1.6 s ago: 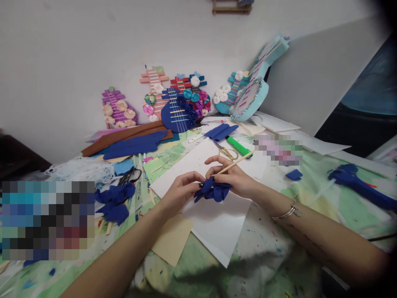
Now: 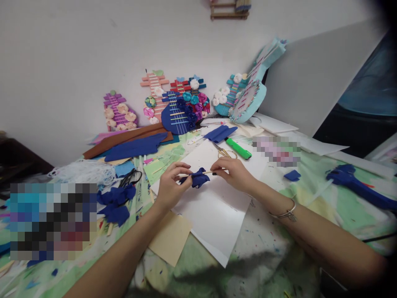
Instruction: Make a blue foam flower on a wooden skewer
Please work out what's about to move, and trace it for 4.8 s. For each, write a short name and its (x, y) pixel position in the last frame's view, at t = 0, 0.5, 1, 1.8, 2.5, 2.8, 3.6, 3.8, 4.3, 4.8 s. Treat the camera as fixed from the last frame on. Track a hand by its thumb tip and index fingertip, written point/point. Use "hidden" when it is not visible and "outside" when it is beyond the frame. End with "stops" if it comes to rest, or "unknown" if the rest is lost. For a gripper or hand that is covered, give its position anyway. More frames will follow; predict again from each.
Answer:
blue foam flower: (198, 178) (197, 176) (207, 188) (206, 184) (204, 191) (203, 195) stops
wooden skewer: (211, 172) (212, 166) (208, 167) (208, 161) (198, 169) (195, 174) (199, 182) (198, 182) (195, 184) (197, 186)
left hand: (192, 176)/(195, 175) (190, 173)/(190, 174) (200, 181)/(198, 183) (202, 180)/(199, 171) (205, 182)/(205, 176) (205, 183)/(205, 177) (204, 183)/(203, 174) (205, 187)/(204, 176) (202, 187)/(202, 180) (204, 187)/(201, 178)
right hand: (214, 170)/(212, 172) (230, 160)/(224, 164) (215, 179)/(208, 175) (212, 180)/(209, 163) (205, 189)/(207, 180) (207, 191)/(207, 184) (211, 187)/(210, 187) (210, 187)/(209, 186) (208, 189)/(206, 188) (209, 189)/(208, 190)

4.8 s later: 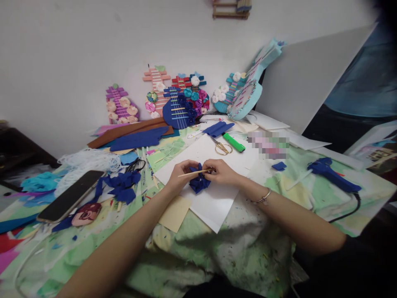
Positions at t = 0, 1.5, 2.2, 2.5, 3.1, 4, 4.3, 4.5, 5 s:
blue foam flower: (198, 180) (202, 181) (203, 183) (203, 182) (201, 181) (200, 172) (197, 170) stops
wooden skewer: (195, 172) (203, 164) (203, 163) (203, 162) (203, 164) (205, 167) stops
left hand: (202, 173)/(200, 166) (204, 172)/(203, 167) (204, 174)/(202, 168) (204, 175)/(201, 169) (202, 171)/(200, 167) (202, 171)/(198, 169) (203, 171)/(201, 171) (203, 172)/(201, 173) (201, 172)/(201, 177)
right hand: (206, 176)/(205, 176) (205, 169)/(207, 168) (205, 170)/(207, 169) (205, 170)/(208, 169) (204, 171)/(207, 168) (206, 170)/(204, 170) stops

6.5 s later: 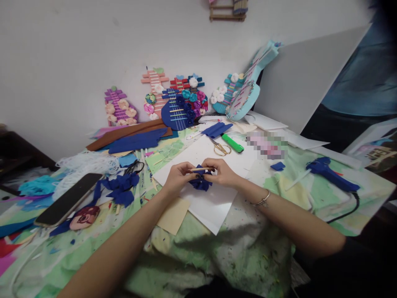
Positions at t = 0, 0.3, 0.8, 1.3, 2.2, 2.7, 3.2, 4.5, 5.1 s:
left hand: (201, 176)/(196, 173) (202, 173)/(195, 172) (201, 171)/(194, 171) (197, 170)/(194, 169) (198, 170)/(196, 168) (198, 168)/(194, 163) (197, 167)/(195, 163) (199, 171)/(197, 166) (200, 171)/(197, 166)
right hand: (206, 176)/(205, 174) (206, 175)/(207, 174) (205, 173)/(205, 173) (206, 171)/(207, 172) (205, 171)/(206, 172) (204, 164)/(205, 166) (203, 163)/(209, 167) (200, 166)/(209, 168) (200, 162)/(211, 169)

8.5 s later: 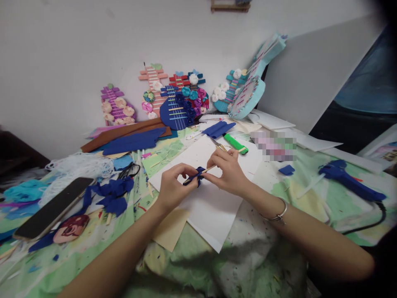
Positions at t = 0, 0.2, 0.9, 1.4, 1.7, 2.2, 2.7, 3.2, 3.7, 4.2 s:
blue foam flower: (197, 175) (195, 176) (202, 183) (202, 180) (203, 180) (204, 180) (205, 182) (205, 186) stops
wooden skewer: (206, 170) (207, 169) (215, 158) (218, 143) (224, 145) (230, 147) (225, 158) (226, 164) stops
left hand: (197, 178)/(198, 176) (196, 177)/(199, 177) (198, 171)/(199, 171) (198, 168)/(201, 167) (199, 169)/(201, 169) (200, 171)/(201, 169) (199, 171)/(201, 169) (200, 171)/(201, 170) (198, 170)/(199, 169) (199, 171)/(198, 170)

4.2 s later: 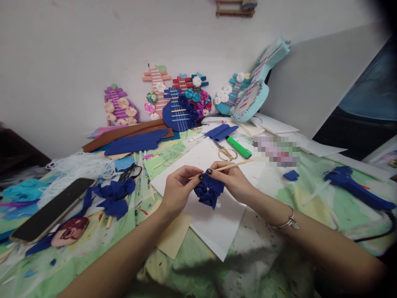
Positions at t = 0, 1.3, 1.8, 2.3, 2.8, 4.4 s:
wooden skewer: (230, 166) (231, 164) (231, 165) (232, 155) (231, 156) (225, 159)
left hand: (204, 175)/(202, 173) (206, 182)/(202, 176) (204, 177)/(202, 175) (204, 178)/(200, 175) (206, 179)/(202, 177) (210, 185)/(205, 181)

